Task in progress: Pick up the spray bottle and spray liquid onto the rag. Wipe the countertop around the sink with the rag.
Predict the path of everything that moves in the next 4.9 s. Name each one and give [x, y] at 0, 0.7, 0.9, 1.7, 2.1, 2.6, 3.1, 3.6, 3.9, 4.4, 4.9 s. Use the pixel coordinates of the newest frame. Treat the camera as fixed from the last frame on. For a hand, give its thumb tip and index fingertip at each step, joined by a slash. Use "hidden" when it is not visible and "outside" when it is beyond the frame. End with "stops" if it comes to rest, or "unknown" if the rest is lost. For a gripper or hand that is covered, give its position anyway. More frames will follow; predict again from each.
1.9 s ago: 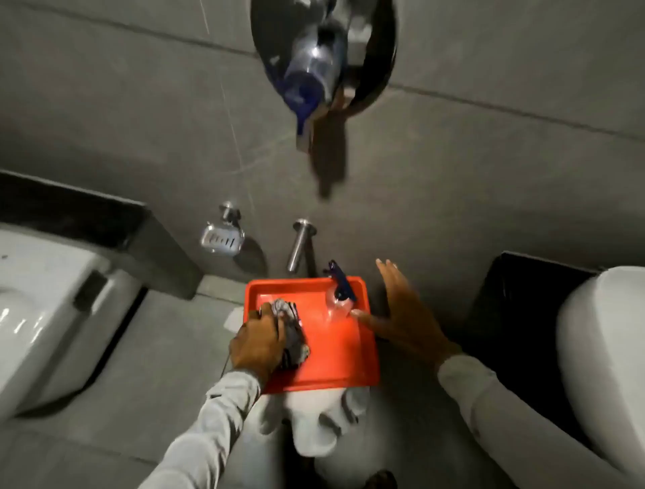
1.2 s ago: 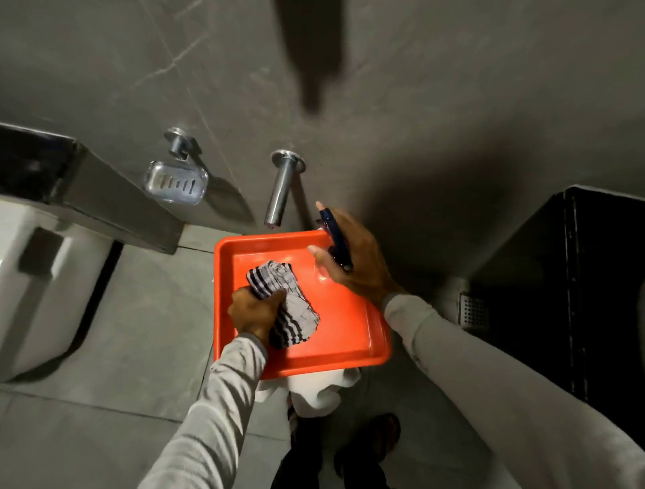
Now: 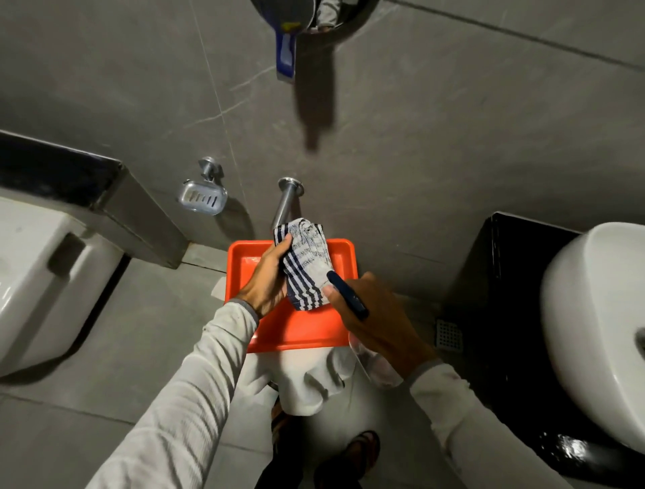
striped black and white rag: [304, 264] [269, 262] [260, 267] [411, 211] [538, 225] [511, 230] [527, 313] [524, 246] [518, 330] [520, 413] [618, 477]
clear spray bottle with dark blue trigger: [363, 328] [325, 258] [323, 263] [354, 273] stops
left hand: [293, 238]/[308, 238] [264, 244]/[268, 238] [256, 252]/[260, 245] [416, 212]/[410, 190] [521, 251]/[535, 212] [522, 265]/[534, 239] [532, 349]/[535, 320] [510, 271]/[523, 249] [508, 360]/[524, 333] [536, 456]/[561, 447] [577, 467]/[587, 450]
right hand: [328, 286]/[357, 313] [313, 240]/[329, 236] [309, 248]/[324, 238] [502, 255]/[549, 218] [587, 344]/[608, 313] [590, 341]/[623, 306] [574, 345]/[627, 307] [587, 342]/[635, 307] [595, 342]/[633, 310] outside outside

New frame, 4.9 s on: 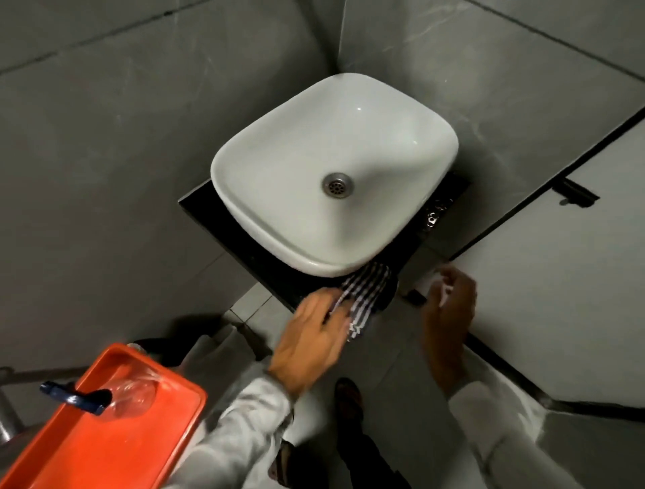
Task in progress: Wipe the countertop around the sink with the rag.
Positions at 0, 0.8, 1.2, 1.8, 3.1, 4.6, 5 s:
striped black and white rag: [363, 294] [412, 242] [399, 254] [379, 275] [379, 270] [287, 336] [177, 374]
left hand: [344, 318]/[344, 298] [328, 240]/[334, 202] [321, 241]/[333, 200] [326, 240]/[335, 201] [324, 240]/[335, 199] [251, 284]/[232, 232] [34, 400]/outside
right hand: [439, 287]/[440, 271] [382, 255]/[399, 226] [419, 185]/[431, 169] [368, 276]/[376, 252] [366, 275]/[370, 256] [291, 334]/[274, 306] [165, 361]/[153, 347]

